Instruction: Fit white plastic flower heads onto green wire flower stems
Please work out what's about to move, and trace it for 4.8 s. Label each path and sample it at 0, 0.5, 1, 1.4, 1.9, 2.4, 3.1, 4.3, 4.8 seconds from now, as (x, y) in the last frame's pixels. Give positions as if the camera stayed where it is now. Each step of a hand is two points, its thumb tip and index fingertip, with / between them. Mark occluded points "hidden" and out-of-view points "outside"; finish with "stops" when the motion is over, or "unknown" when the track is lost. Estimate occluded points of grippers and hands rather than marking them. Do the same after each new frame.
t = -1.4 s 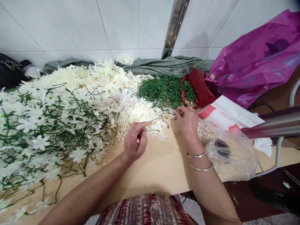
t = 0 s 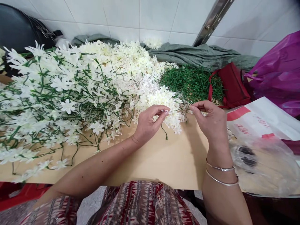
small white plastic flower head: (165, 111) (161, 121) (166, 153) (163, 142) (163, 135) (150, 123) (151, 122) (169, 113) (189, 107)
left hand: (167, 113)/(170, 113) (160, 118)/(159, 123) (162, 151)/(166, 155) (159, 142)/(163, 144) (159, 136)/(160, 137) (153, 123)/(149, 123) (151, 121)/(151, 120) (148, 122)/(145, 116) (153, 129)/(158, 127)
right hand: (191, 107)/(191, 109) (177, 113)/(176, 116) (167, 118)/(166, 121) (181, 111)/(178, 112) (201, 117)/(199, 118) (180, 111)/(177, 110) (155, 125)/(156, 128) (168, 115)/(171, 115) (185, 109)/(191, 110)

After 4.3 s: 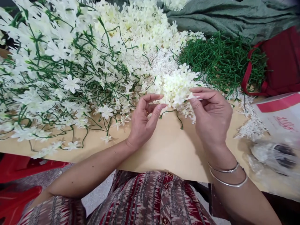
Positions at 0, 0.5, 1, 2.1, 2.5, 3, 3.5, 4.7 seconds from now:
green wire flower stem: (176, 113) (176, 113) (176, 113) (174, 120) (168, 125) (170, 126) (156, 111) (159, 138)
small white plastic flower head: (190, 96) (222, 89) (212, 93) (199, 98) (192, 99) (186, 103) (176, 118) (173, 120)
left hand: (162, 106)/(159, 100) (167, 115)/(174, 114) (159, 110)/(164, 107) (162, 117)/(157, 115) (158, 113)/(154, 117) (162, 114)/(159, 115) (163, 110)/(157, 94) (169, 120)/(169, 119)
right hand: (189, 99)/(192, 100) (216, 91)/(225, 93) (208, 92)/(215, 95) (197, 99)/(204, 100) (190, 100)/(194, 100) (183, 105)/(189, 103) (172, 120)/(174, 117) (170, 120)/(175, 120)

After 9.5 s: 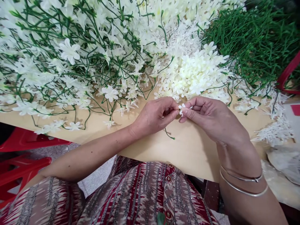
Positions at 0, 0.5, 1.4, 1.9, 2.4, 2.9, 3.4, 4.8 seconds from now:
green wire flower stem: (167, 133) (167, 132) (163, 131) (171, 124) (168, 134) (167, 125) stops
small white plastic flower head: (182, 109) (185, 109) (185, 112) (185, 102) (187, 119) stops
small white plastic flower head: hidden hidden hidden hidden hidden (181, 102) (177, 100) (173, 95)
left hand: (178, 111)/(176, 115) (186, 111)/(177, 113) (179, 114)/(177, 117) (180, 105)/(178, 104) (182, 118)/(188, 117) (181, 108)/(185, 99) (176, 101)/(172, 100) (174, 93)/(168, 93)
right hand: (177, 111)/(183, 114) (183, 110)/(185, 111) (176, 114)/(185, 113) (193, 103)/(192, 104) (204, 95)/(207, 97) (187, 101)/(185, 107) (245, 82)/(240, 83) (191, 97)/(195, 95)

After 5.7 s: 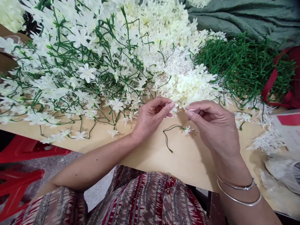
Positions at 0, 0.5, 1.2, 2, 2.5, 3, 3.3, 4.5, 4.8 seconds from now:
green wire flower stem: (167, 133) (167, 133) (167, 133) (175, 131) (172, 129) (171, 132) (170, 133) (164, 142) (164, 144)
small white plastic flower head: (188, 131) (188, 131) (188, 131) (185, 129) (176, 144) (172, 145) (167, 146) (164, 150) (164, 149)
small white plastic flower head: (174, 109) (177, 112) (190, 113) (223, 99) (199, 110) (191, 117) (193, 117) (187, 122) (189, 121)
left hand: (176, 103)/(172, 107) (178, 108)/(179, 111) (177, 120)/(189, 118) (173, 151)/(170, 154) (180, 118)/(182, 121) (182, 119)/(183, 125) (183, 119)/(181, 126) (183, 126)/(182, 131) (185, 124)/(180, 129)
right hand: (184, 114)/(186, 111) (181, 111)/(179, 112) (183, 113)/(190, 111) (211, 99)/(227, 98) (197, 111)/(201, 107) (187, 118)/(190, 116) (189, 119)/(193, 116) (183, 124)/(187, 124) (186, 122)/(188, 121)

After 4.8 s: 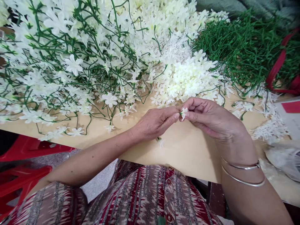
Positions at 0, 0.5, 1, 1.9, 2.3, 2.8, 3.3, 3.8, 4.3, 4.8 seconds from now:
left hand: (180, 116)/(177, 122) (180, 116)/(177, 122) (180, 116)/(177, 124) (181, 115)/(178, 125) (180, 114)/(179, 123) (180, 116)/(177, 123) (148, 84)/(127, 45) (152, 104)/(165, 90) (156, 101)/(161, 92) (185, 109)/(192, 97)
right hand: (181, 114)/(184, 113) (180, 113)/(185, 112) (181, 115)/(187, 115) (181, 118)/(182, 111) (183, 113)/(180, 111) (181, 114)/(178, 110) (182, 113)/(182, 116) (180, 115)/(178, 118) (209, 97)/(211, 102) (207, 107)/(200, 111)

